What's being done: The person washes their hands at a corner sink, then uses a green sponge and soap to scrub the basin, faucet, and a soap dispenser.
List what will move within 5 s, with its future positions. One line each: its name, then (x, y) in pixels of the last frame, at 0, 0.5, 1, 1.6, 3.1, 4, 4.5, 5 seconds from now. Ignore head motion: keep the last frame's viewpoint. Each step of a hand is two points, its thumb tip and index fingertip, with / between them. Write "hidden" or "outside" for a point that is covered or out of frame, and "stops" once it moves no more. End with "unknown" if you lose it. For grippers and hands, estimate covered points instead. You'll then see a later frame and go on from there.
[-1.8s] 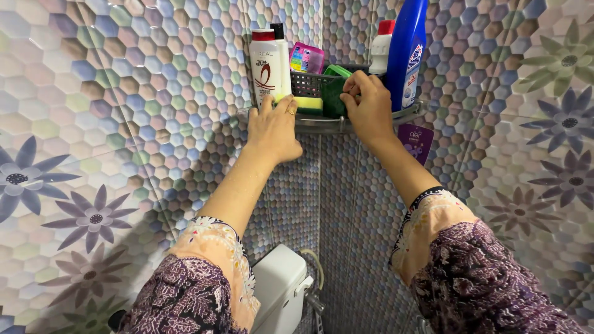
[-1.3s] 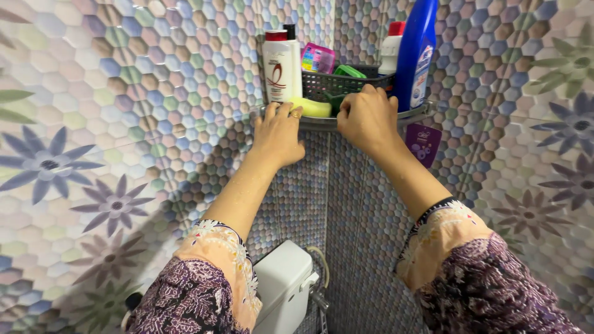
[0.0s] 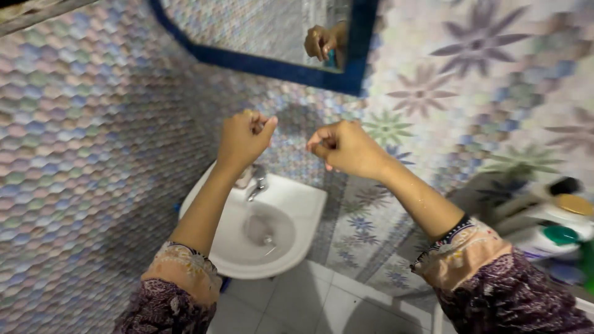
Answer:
pink pump soap dispenser: (260, 230) (260, 230) (260, 230) (269, 207) (248, 198) (266, 218) (270, 214) (261, 210)
left hand: (275, 120)/(269, 129) (261, 218)/(257, 215) (266, 232)/(261, 230) (272, 209)/(274, 213) (239, 193)/(234, 207) (280, 229)/(275, 247) (286, 231)/(279, 231) (279, 233)/(266, 222)
right hand: (314, 149)/(311, 153) (288, 216)/(288, 215) (278, 240)/(288, 215) (275, 234)/(281, 214) (266, 205)/(273, 219) (264, 207)/(263, 210) (265, 209)/(273, 204) (259, 222)/(260, 202)

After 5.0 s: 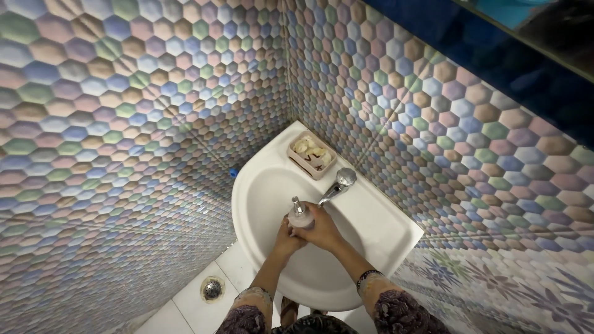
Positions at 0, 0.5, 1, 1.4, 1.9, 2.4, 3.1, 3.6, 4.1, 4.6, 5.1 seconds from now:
pink pump soap dispenser: (300, 217) (307, 230) (383, 213) (388, 215) (388, 211) (389, 212) (389, 210) (383, 208) stops
left hand: (309, 238)/(297, 214) (306, 253)/(297, 221) (341, 253)/(344, 220) (345, 261)/(352, 216) (340, 263)/(353, 220) (359, 227)/(360, 190) (348, 230)/(349, 213) (318, 206)/(321, 206) (304, 221)/(297, 214) (294, 238)/(292, 214) (300, 247)/(300, 218)
right hand: (293, 232)/(301, 202) (302, 253)/(313, 213) (360, 223)/(391, 196) (373, 230)/(403, 193) (370, 224)/(403, 194) (370, 224)/(408, 196) (372, 223)/(403, 197) (366, 235)/(378, 226) (332, 214)/(322, 212) (321, 205)/(316, 201) (327, 213)/(324, 210)

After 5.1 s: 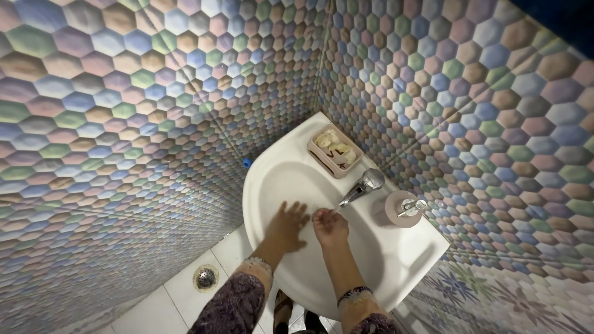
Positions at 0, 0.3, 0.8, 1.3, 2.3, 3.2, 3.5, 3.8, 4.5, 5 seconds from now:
left hand: (303, 243)/(304, 213) (294, 198)/(299, 171) (302, 232)/(306, 206) (283, 200)/(288, 177) (303, 279)/(297, 253) (344, 302)/(337, 271) (327, 282)/(321, 261) (305, 265)/(304, 252) (307, 182)/(312, 178) (318, 164)/(314, 156)
right hand: (331, 210)/(329, 207) (320, 191)/(310, 179) (334, 216)/(329, 214) (292, 193)/(277, 193) (316, 248)/(307, 261) (373, 253)/(363, 256) (362, 254)/(359, 248) (326, 237)/(327, 232) (329, 169)/(344, 144) (317, 172)/(346, 145)

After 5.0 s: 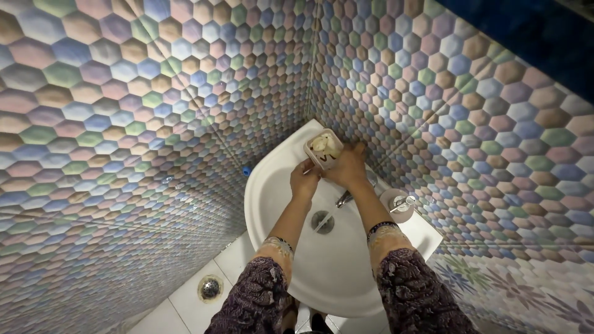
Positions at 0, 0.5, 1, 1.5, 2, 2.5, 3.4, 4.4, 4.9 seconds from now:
pink rectangular soap dish: (326, 151) (325, 151) (319, 153) (322, 148) (326, 154) (326, 154) (325, 152) (295, 123) (299, 121)
left hand: (319, 168)/(315, 161) (319, 162)/(311, 161) (322, 167)/(296, 153) (303, 185)/(304, 188) (303, 226)/(309, 228) (298, 216)/(304, 216) (342, 175)/(307, 131) (312, 133)/(280, 108) (311, 130)/(286, 105)
right hand: (318, 175)/(345, 149) (319, 177)/(346, 145) (322, 175)/(342, 140) (322, 169)/(341, 140) (330, 215)/(324, 217) (327, 212)/(325, 210) (335, 209)/(334, 209) (304, 170)/(330, 154) (287, 160)/(288, 142)

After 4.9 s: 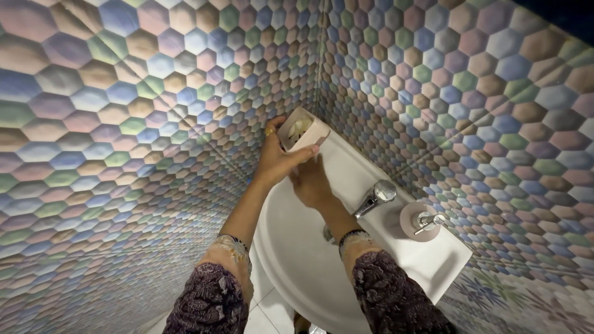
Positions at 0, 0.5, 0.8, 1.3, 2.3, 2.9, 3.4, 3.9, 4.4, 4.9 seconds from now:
pink rectangular soap dish: (303, 133) (291, 176) (295, 200) (301, 223) (284, 230) (287, 232) (285, 229) (296, 234) (301, 232) (258, 244)
pale yellow soap sliver: hidden hidden (279, 192) (341, 249) hidden (305, 237) (282, 241) (291, 244) (295, 240) (251, 252)
left hand: (314, 148)/(285, 119) (291, 179)/(283, 168) (299, 206)/(289, 195) (314, 243)/(290, 216) (299, 256)/(268, 219) (299, 258)/(270, 220) (298, 258)/(264, 219) (311, 268)/(269, 222) (315, 265)/(277, 220) (279, 271)/(236, 239)
right hand: (291, 175)/(291, 155) (334, 227)/(329, 228) (335, 234)/(334, 230) (328, 219)/(308, 208) (324, 255)/(323, 238) (304, 245)/(310, 235) (344, 236)/(338, 238) (333, 225)/(314, 221) (328, 237)/(312, 238) (319, 216)/(318, 215)

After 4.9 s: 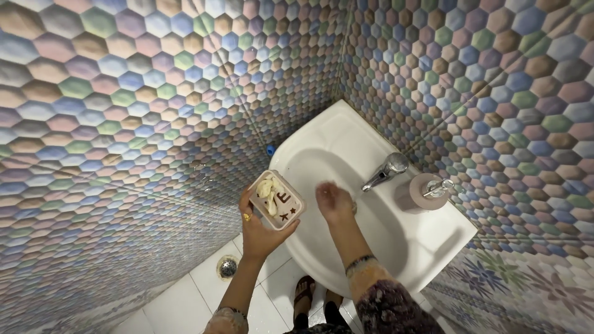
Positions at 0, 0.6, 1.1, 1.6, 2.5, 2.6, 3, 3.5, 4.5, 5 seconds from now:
pink rectangular soap dish: (276, 200) (290, 182) (342, 139) (349, 133) stops
pale yellow soap sliver: (271, 205) (286, 187) (336, 142) (343, 136) stops
left hand: (297, 222)/(261, 188) (310, 205)/(268, 168) (362, 160)/(329, 120) (365, 160)/(326, 123) (323, 187)/(324, 166) (317, 189)/(320, 171) (309, 199)/(316, 177) (292, 190)/(294, 170) (300, 222)/(295, 200) (300, 220)/(294, 202)
right hand: (332, 184)/(331, 183) (345, 192)/(337, 189) (348, 189)/(351, 199) (354, 194)/(352, 196) (354, 189)/(345, 183) (347, 183)/(337, 175) (352, 202)/(348, 200) (335, 181)/(333, 167) (380, 163)/(389, 158) (384, 152)/(389, 154)

